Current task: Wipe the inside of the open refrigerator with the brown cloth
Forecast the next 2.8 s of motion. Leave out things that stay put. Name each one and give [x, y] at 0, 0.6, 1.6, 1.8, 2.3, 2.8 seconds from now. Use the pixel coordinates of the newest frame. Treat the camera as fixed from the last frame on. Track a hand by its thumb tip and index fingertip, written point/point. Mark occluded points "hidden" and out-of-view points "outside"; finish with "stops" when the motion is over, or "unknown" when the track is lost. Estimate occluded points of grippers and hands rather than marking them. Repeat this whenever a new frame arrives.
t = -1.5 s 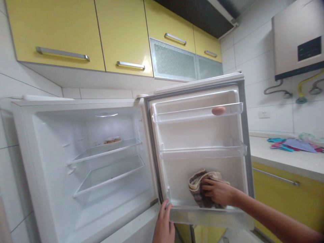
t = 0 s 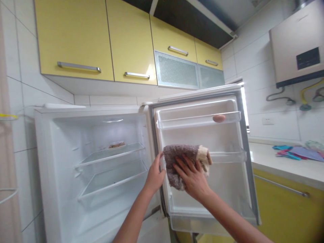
brown cloth: [185, 162] [181, 158] [190, 148] [173, 150] [199, 152] [217, 150]
right hand: [183, 179]/[173, 166] [182, 161]/[181, 155] [190, 151]/[190, 151] [171, 153]/[172, 153] [196, 154]/[196, 153] [219, 153]/[215, 150]

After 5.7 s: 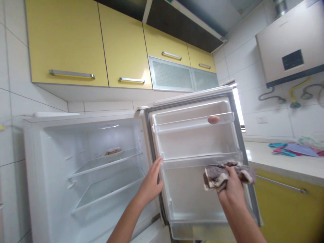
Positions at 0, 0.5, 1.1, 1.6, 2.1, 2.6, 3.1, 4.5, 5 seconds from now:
brown cloth: [227, 175] [218, 157] [210, 141] [168, 145] [194, 142] [205, 140] [166, 148] [144, 169] [136, 163]
left hand: [157, 181]/[163, 159] [159, 180]/[163, 159] [159, 181]/[163, 160] [160, 180]/[162, 160] [159, 178]/[163, 159] [160, 179]/[163, 159] [161, 177]/[156, 157] [134, 146]/[135, 144] [139, 162]/[135, 152]

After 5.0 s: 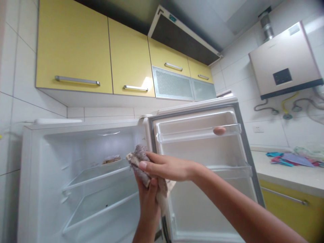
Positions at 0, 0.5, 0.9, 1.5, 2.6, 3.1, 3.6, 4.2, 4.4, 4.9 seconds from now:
brown cloth: [149, 175] [155, 138] [173, 137] [222, 130] [181, 143] [237, 142] [162, 144] [167, 130] [179, 128] [215, 122]
brown egg: [220, 131] [220, 131] [220, 131] [220, 131] [220, 131] [220, 131] [220, 131] [220, 131] [220, 131] [234, 127]
left hand: [152, 174]/[144, 162] [169, 147]/[158, 133] [193, 157]/[191, 136] [238, 144]/[249, 140] [185, 139]/[184, 136] [238, 135]/[232, 132] [164, 142]/[158, 137] [171, 128]/[170, 126] [184, 130]/[183, 128] [213, 125]/[211, 123]
right hand: [139, 166]/[138, 162] [245, 114]/[243, 106] [239, 122]/[229, 123] [247, 120]/[236, 119] [250, 124]/[235, 123] [251, 123]/[235, 124] [246, 125]/[235, 123] [243, 126]/[234, 124] [243, 125]/[234, 124] [245, 124]/[235, 122]

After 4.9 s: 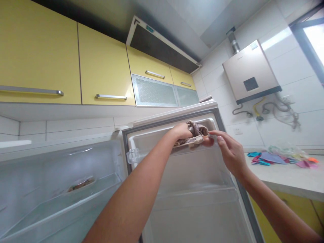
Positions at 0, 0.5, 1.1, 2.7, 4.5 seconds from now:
brown cloth: [193, 134] [196, 134] [153, 145] [114, 180] hidden
left hand: [191, 137]/[190, 134] [190, 138]/[192, 133] [151, 145]/[151, 142] [113, 172]/[110, 170] unknown
right hand: [219, 137]/[210, 134] [215, 139]/[209, 136] [214, 141]/[210, 136] [213, 142]/[209, 136] unknown

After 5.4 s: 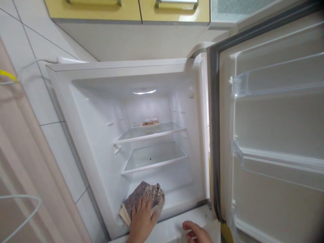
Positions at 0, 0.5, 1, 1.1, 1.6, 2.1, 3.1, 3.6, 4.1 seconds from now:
brown cloth: [142, 201] [145, 203] [145, 203] [144, 204] [144, 204] [140, 204] [183, 194] [139, 206] [158, 188]
left hand: [152, 212]/[152, 195] [139, 211]/[144, 203] [134, 207]/[137, 202] [134, 206]/[136, 201] [136, 211]/[137, 206] [146, 229]/[149, 224] [137, 230]/[136, 214] [126, 234]/[127, 216] [136, 227]/[136, 212]

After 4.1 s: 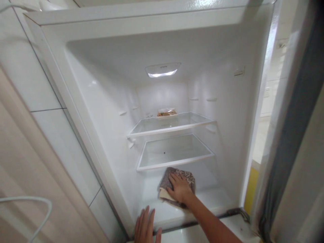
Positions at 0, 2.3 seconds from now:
brown cloth: [177, 186] [199, 186]
right hand: [168, 188]/[169, 177] [188, 195]/[187, 184]

